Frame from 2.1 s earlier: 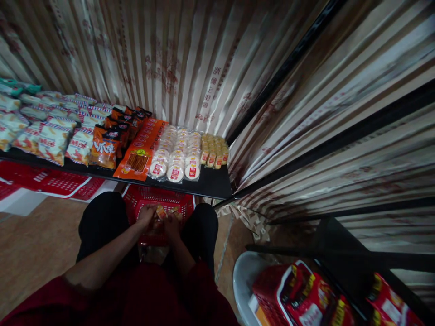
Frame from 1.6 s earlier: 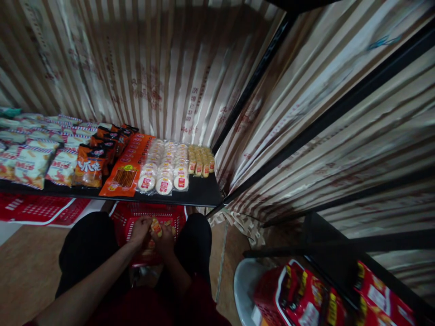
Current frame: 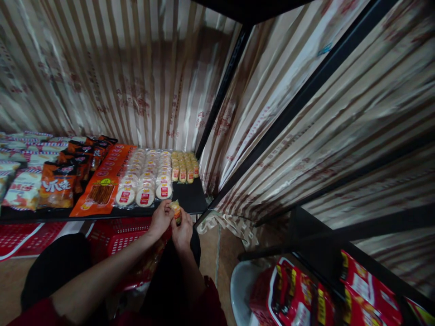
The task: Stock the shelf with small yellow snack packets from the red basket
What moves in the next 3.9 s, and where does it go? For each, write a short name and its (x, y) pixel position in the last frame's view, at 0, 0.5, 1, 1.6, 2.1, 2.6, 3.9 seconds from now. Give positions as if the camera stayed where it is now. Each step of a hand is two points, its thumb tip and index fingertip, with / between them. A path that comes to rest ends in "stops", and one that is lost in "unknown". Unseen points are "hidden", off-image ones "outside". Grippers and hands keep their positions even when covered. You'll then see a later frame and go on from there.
small yellow snack packet: (176, 211) (186, 200) (192, 193) (196, 187) (198, 182) (198, 178) (197, 174)
left hand: (172, 211)/(172, 203) (182, 202)/(181, 195) (187, 197)/(188, 191) (191, 193)/(194, 187) (193, 188)/(196, 182) (192, 183)/(193, 178) (192, 184)/(193, 180)
right hand: (177, 217)/(179, 208) (186, 206)/(190, 198) (192, 200)/(196, 192) (196, 193)/(199, 188) (198, 187)/(199, 184) (198, 182)/(200, 180) (197, 181)/(199, 174)

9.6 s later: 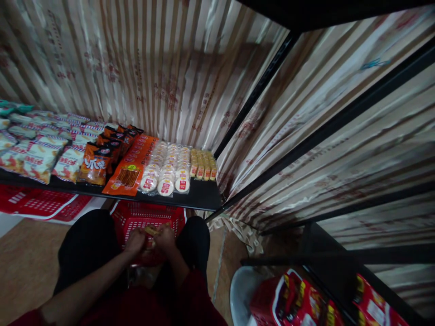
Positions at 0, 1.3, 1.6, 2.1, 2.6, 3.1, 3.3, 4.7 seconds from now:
small yellow snack packet: (151, 232) (166, 226) (172, 222) (180, 216) (190, 213) (196, 208) stops
left hand: (141, 232)/(143, 233) (163, 228)/(162, 227) (169, 226)/(168, 223) (179, 220)/(177, 217) (188, 216)/(188, 212) (194, 212)/(195, 207) (195, 210)/(195, 205) (194, 203)/(195, 199)
right hand: (157, 235)/(156, 232) (176, 224)/(170, 215) (182, 219)/(176, 211) (188, 214)/(184, 207) (197, 212)/(195, 204) (203, 203)/(202, 200) (203, 202)/(203, 201) (207, 204)/(203, 203)

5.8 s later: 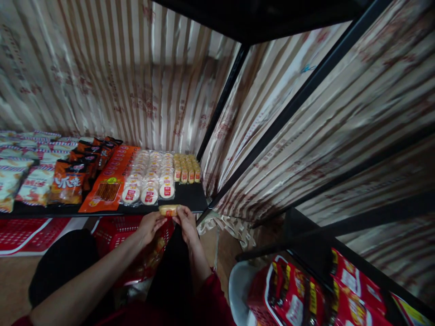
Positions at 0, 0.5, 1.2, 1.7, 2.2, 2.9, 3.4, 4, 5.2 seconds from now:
small yellow snack packet: (169, 211) (176, 214) (180, 203) (184, 196) (186, 195) (181, 182) (179, 178) stops
left hand: (163, 215)/(163, 212) (171, 218)/(172, 212) (180, 208)/(179, 206) (182, 201)/(185, 199) (184, 201)/(184, 197) (184, 191)/(184, 185) (184, 189)/(182, 182) (183, 187)/(181, 182) (183, 185)/(185, 184)
right hand: (179, 207)/(177, 208) (180, 208)/(180, 205) (184, 205)/(186, 202) (186, 202)/(188, 197) (186, 199)/(188, 195) (184, 190)/(184, 184) (184, 186)/(182, 182) (183, 187)/(182, 182) (182, 187)/(179, 185)

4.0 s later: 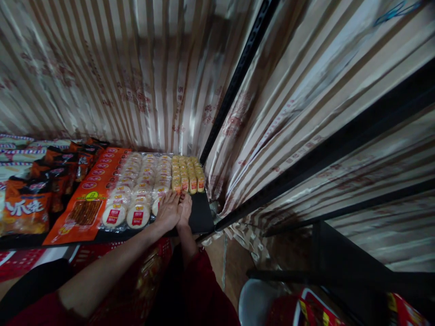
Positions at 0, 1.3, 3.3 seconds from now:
left hand: (180, 204)/(179, 195) (180, 201)/(183, 197) (139, 272)/(149, 266)
right hand: (181, 200)/(180, 193) (180, 202)/(177, 198) (138, 264)/(132, 262)

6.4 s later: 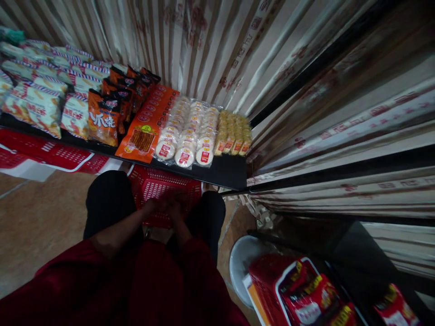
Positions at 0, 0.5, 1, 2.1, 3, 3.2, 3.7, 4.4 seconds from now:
small yellow snack packet: hidden (161, 199) (162, 199) (159, 200) (165, 208) (165, 209) (172, 206) (184, 196)
left hand: (167, 204)/(164, 205) (158, 198)/(159, 197) (158, 199)/(158, 195) (158, 196)/(159, 188) (164, 209)/(165, 202) (166, 210)/(165, 204) (176, 211)/(177, 199) (183, 202)/(185, 193)

